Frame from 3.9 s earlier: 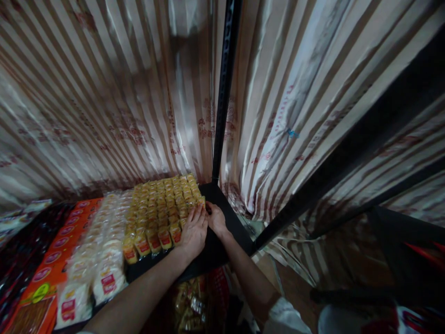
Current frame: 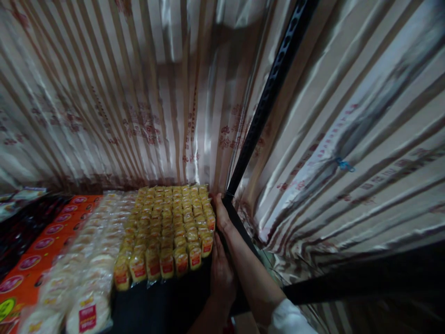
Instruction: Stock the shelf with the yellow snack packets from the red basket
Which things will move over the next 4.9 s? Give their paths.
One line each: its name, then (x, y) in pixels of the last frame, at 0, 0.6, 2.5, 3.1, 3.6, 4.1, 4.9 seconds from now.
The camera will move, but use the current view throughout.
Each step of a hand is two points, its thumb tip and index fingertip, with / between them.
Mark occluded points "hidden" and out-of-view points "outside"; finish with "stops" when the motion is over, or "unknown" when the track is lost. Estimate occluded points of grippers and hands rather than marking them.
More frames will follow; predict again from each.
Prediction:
yellow snack packet: hidden hidden hidden outside outside (229, 254) (213, 231)
right hand: (215, 193)/(204, 193) (226, 198)/(212, 197) (171, 323)/(169, 317) unknown

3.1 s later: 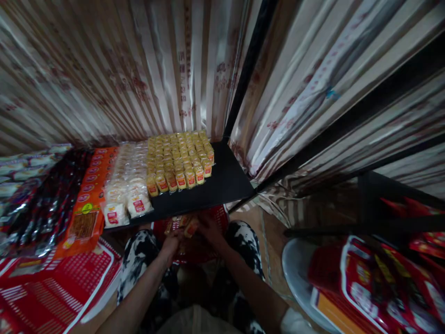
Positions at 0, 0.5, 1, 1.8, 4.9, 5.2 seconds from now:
yellow snack packet: (191, 227) (215, 214) (226, 171) (214, 161) stops
left hand: (188, 233)/(188, 235) (210, 219)/(209, 216) (226, 188)/(225, 181) (215, 178)/(212, 171) (185, 224)/(188, 224) (187, 227)/(188, 228)

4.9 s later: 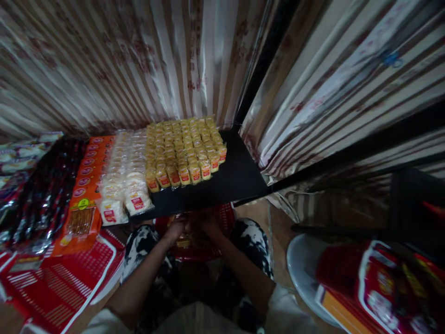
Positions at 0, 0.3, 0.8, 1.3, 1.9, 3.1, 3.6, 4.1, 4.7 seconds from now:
yellow snack packet: hidden (194, 232) (212, 215) (233, 174) (227, 159) stops
left hand: (189, 220)/(192, 220) (191, 226)/(192, 227) (203, 219)/(205, 217) (229, 195)/(229, 186) (226, 182)/(224, 171) (224, 190)/(228, 183) (201, 241)/(200, 237) (200, 235)/(200, 231) (188, 230)/(190, 221)

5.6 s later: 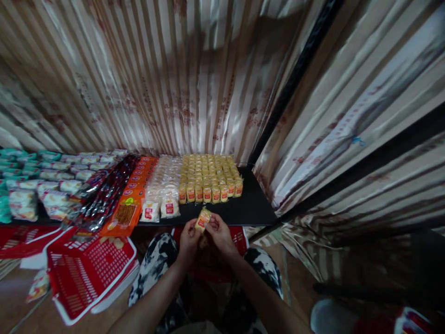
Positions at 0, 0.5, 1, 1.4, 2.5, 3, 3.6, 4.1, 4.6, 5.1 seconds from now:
yellow snack packet: (203, 220) (185, 201) stops
yellow snack packet: hidden hidden hidden hidden hidden hidden (199, 243) (198, 230) (194, 218) (192, 202)
left hand: (202, 227)/(198, 220) (189, 219)/(187, 211) (185, 214)/(185, 208) (184, 214)/(186, 208) unknown
right hand: (204, 223)/(206, 217) (189, 204)/(188, 196) (185, 202)/(187, 202) (187, 205)/(185, 206) unknown

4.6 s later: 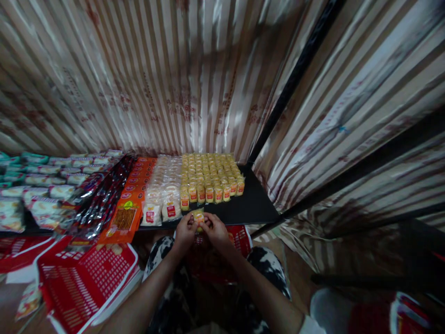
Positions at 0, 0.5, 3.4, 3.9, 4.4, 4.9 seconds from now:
yellow snack packet: (198, 219) (195, 202) (194, 199) stops
yellow snack packet: hidden hidden hidden (204, 240) (204, 224) (205, 201)
right hand: (202, 223)/(201, 216) (198, 203)/(199, 199) (213, 249)/(210, 246) (214, 247)/(215, 247) (211, 229)/(207, 222) (209, 205)/(208, 201)

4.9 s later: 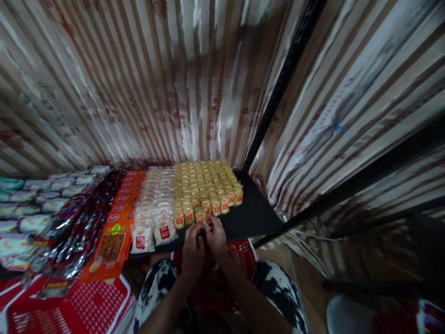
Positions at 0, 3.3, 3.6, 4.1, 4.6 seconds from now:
yellow snack packet: hidden hidden (203, 255) (213, 230) (208, 214)
right hand: (206, 221)/(204, 216) (206, 265)/(202, 258) (210, 271)/(205, 263) (216, 231)/(214, 224) (212, 219)/(212, 213)

